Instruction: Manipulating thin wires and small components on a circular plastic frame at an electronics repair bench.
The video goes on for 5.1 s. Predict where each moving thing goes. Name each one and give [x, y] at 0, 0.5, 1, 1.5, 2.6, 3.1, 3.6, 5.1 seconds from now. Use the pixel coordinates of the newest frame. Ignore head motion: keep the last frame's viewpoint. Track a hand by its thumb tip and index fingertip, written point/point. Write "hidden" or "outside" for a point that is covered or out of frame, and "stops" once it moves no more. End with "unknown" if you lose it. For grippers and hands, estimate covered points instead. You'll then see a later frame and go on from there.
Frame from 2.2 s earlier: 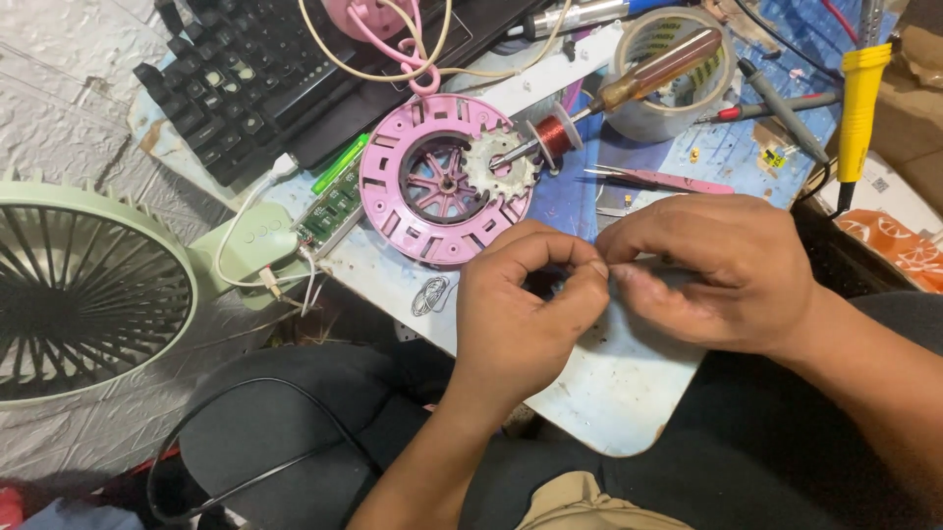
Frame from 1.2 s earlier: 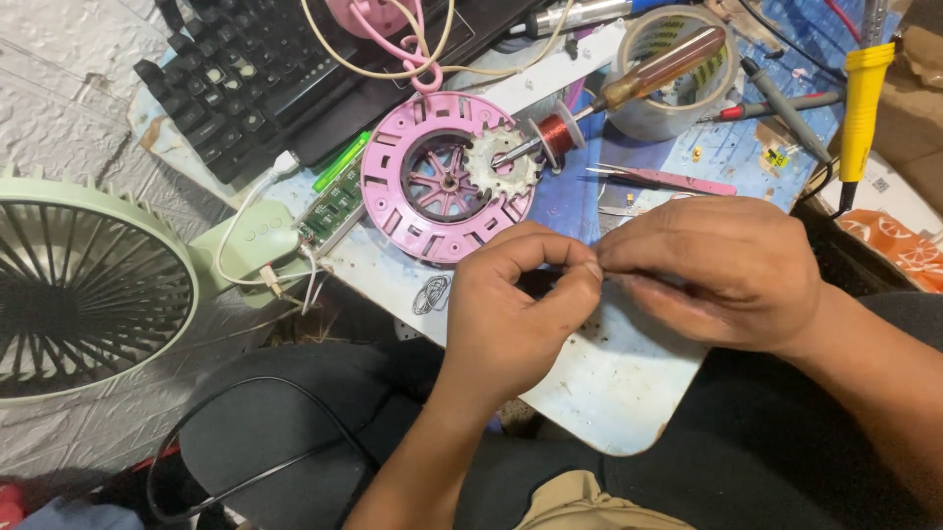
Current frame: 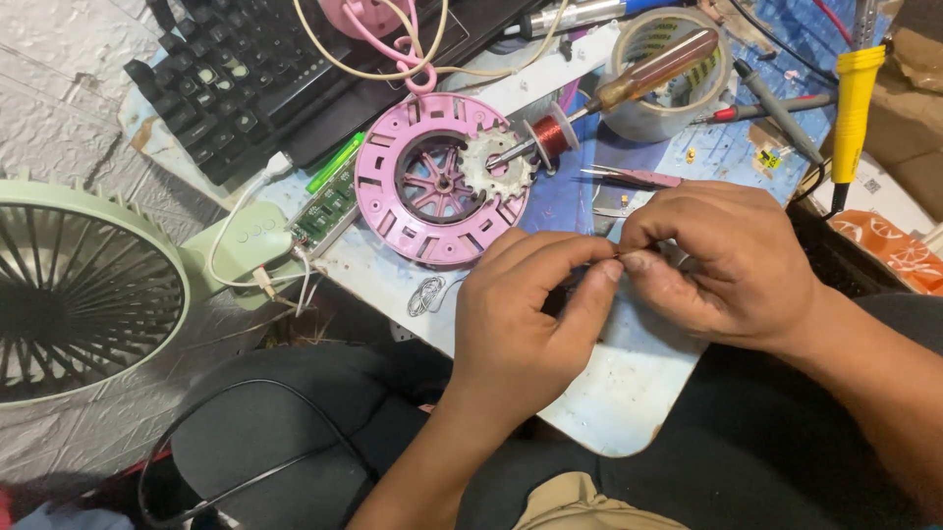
pink-handled tweezers: [653, 178] [653, 178] [653, 178] [653, 178] [657, 208] [657, 224] [619, 238] [620, 252]
thin wire: [619, 258] [611, 265] [611, 267] hidden hidden hidden [585, 250] [587, 257]
left hand: [609, 266]/[611, 260] [597, 268]/[605, 270] [599, 274]/[605, 273] [574, 261]/[586, 271] [566, 245]/[575, 250] [570, 250]/[583, 252] [568, 264]/[588, 257] [567, 270]/[589, 262]
right hand: [631, 255]/[633, 255] [630, 266]/[625, 253] [623, 271]/[616, 256] [670, 168]/[659, 156] [639, 224]/[645, 195] [640, 235]/[619, 200] [617, 246]/[603, 221] [645, 251]/[624, 233]

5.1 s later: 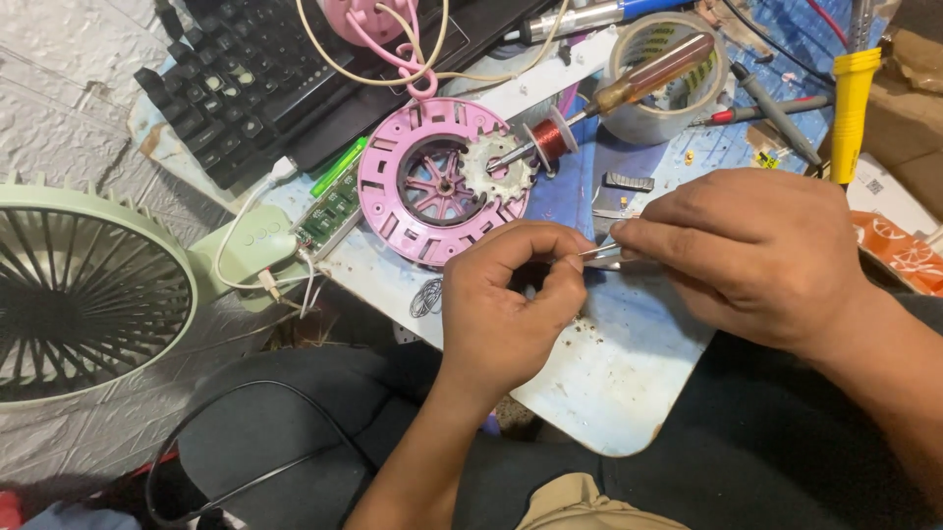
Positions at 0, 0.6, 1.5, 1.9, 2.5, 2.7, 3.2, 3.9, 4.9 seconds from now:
pink-handled tweezers: [611, 247] [600, 256] [599, 256] [601, 255] [603, 260] [601, 260] [602, 255] [636, 273] [640, 236]
thin wire: [584, 256] [589, 259] [591, 257] [594, 258] [596, 262] [595, 261] [595, 258] hidden [611, 256]
left hand: [564, 268]/[586, 260] [572, 268]/[587, 265] [574, 263]/[586, 272] [575, 269]/[585, 280] [579, 270]/[589, 282] [574, 270]/[581, 283] [575, 262]/[585, 276] [586, 264]/[594, 268] [602, 267]/[600, 250]
right hand: [641, 249]/[619, 231] [658, 248]/[619, 242] [657, 262]/[617, 233] [642, 249]/[611, 237] [641, 253]/[613, 236] [646, 262]/[609, 236] [640, 264]/[613, 234] [630, 272]/[603, 247] [624, 245]/[614, 244]

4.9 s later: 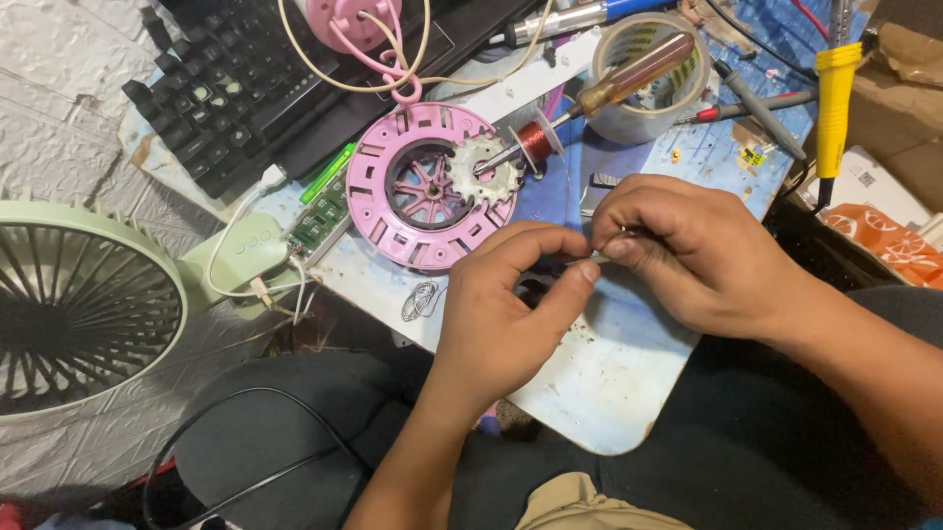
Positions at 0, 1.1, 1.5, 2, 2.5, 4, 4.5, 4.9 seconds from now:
pink-handled tweezers: [625, 236] [642, 249] [647, 247] [643, 251] hidden [647, 294] stops
small metal scissors: [602, 215] [602, 215] [602, 215] [602, 215] [602, 215] [602, 215] [654, 217] [673, 207]
left hand: [588, 267]/[587, 250] [572, 266]/[578, 272] [580, 270]/[582, 276] [581, 268]/[582, 278] [568, 259]/[576, 263] [515, 244]/[529, 228] [531, 256]/[546, 238] [539, 261]/[542, 239]
right hand: [609, 244]/[600, 244] [598, 261]/[590, 238] [623, 254]/[612, 260] [609, 255]/[604, 258] [663, 215]/[645, 208] [662, 223]/[645, 202] [667, 223]/[655, 185] [700, 198]/[695, 187]

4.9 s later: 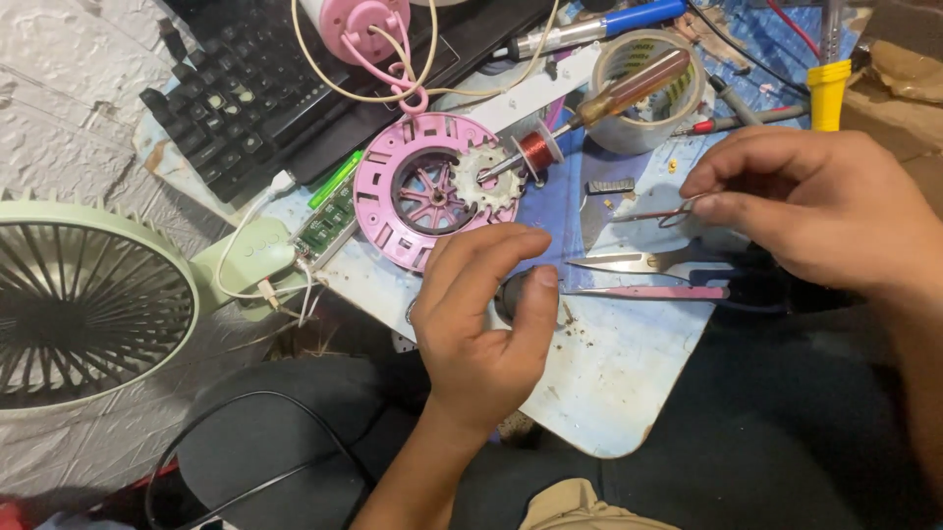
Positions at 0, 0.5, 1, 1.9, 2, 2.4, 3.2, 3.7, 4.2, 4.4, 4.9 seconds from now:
small metal scissors: [670, 212] [654, 292] [622, 313] [676, 263] [685, 275] [668, 295] [648, 291] stops
left hand: [542, 265]/[545, 243] [623, 296]/[614, 265] [637, 320]/[632, 312] [608, 291]/[579, 259] [601, 279]/[576, 242] [586, 265]/[590, 259] [586, 263]/[591, 260] [583, 258]/[590, 254] stops
right hand: [698, 206]/[693, 195] [672, 284]/[679, 276] [666, 327]/[677, 275] [703, 262]/[664, 242] [662, 279]/[648, 249] [637, 291]/[628, 268] [618, 280]/[623, 264] stops

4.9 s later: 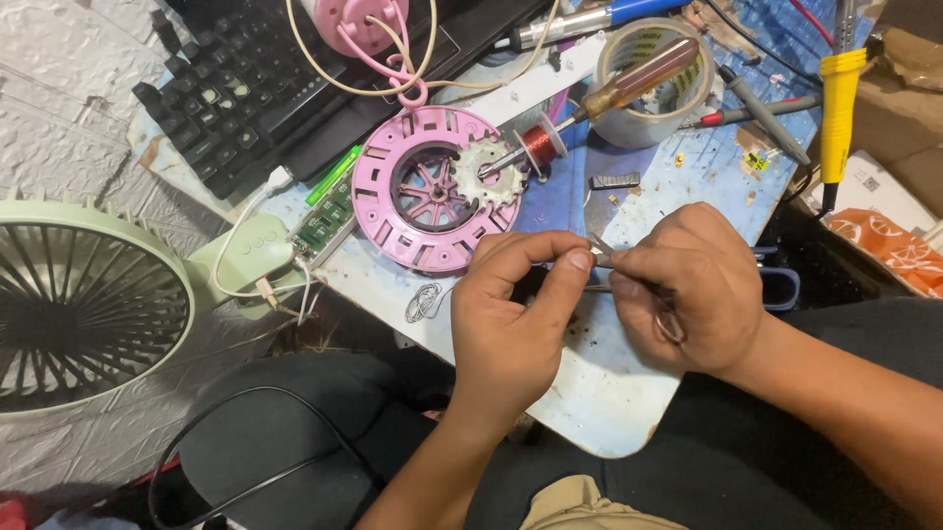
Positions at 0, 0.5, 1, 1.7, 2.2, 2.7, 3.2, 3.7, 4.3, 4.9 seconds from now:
small metal scissors: [644, 286] [643, 290] [646, 289] [648, 291] [647, 287] [664, 268] [660, 259] [657, 261] [663, 253] [665, 248]
thin wire: [594, 253] [593, 256] [591, 256] [590, 255] [592, 255] [598, 261] [603, 267] [602, 268] [615, 272] hidden
left hand: [578, 256]/[585, 248] [581, 258]/[585, 255] [577, 258]/[583, 254] [575, 258]/[585, 258] [576, 257]/[584, 255] [583, 263]/[588, 263] [590, 267]/[594, 270] [590, 268]/[596, 277] [604, 279]/[601, 264] [599, 267]/[607, 261]
right hand: [621, 273]/[620, 257] [619, 283]/[619, 263] [624, 279]/[622, 263] [626, 278]/[623, 263] [626, 280]/[624, 260] [624, 254]/[600, 232] [611, 261]/[604, 255] [606, 272]/[595, 248] [622, 253]/[619, 265] [632, 260]/[626, 267]

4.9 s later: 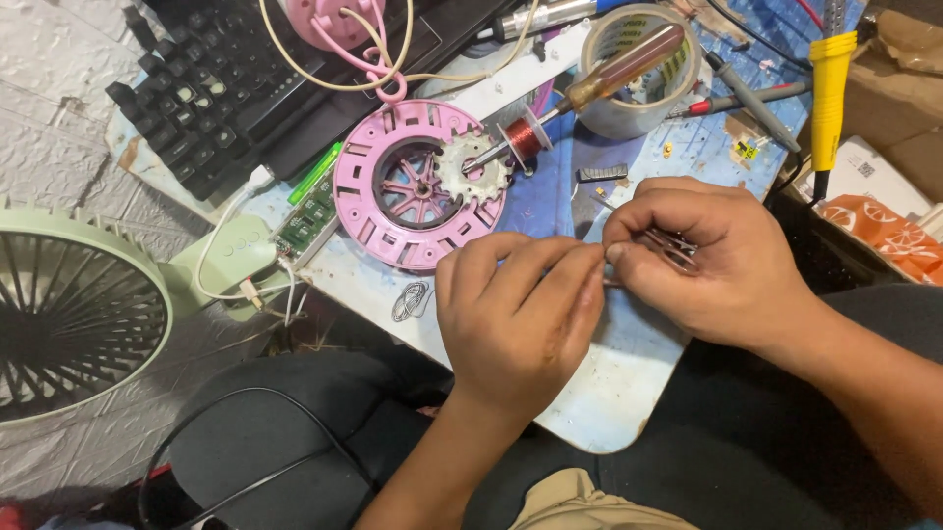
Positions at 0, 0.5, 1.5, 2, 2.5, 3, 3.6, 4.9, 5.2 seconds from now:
small metal scissors: [656, 240] [654, 244] [624, 287] [635, 292] [638, 288] [640, 288] [637, 291] [651, 278] [651, 291]
left hand: [587, 261]/[596, 254] [561, 264]/[571, 277] [568, 255]/[577, 259] [570, 260]/[582, 267] [573, 256]/[581, 266] [572, 259]/[576, 263] [571, 260]/[577, 262] [570, 266]/[578, 270] [572, 267]/[579, 273]
right hand: [622, 252]/[617, 259] [624, 252]/[627, 203] [604, 264]/[610, 267] [605, 273]/[616, 269] [609, 264]/[619, 265] [612, 264]/[617, 264] [607, 273]/[611, 271] [617, 269]/[625, 266] [616, 278]/[621, 274]

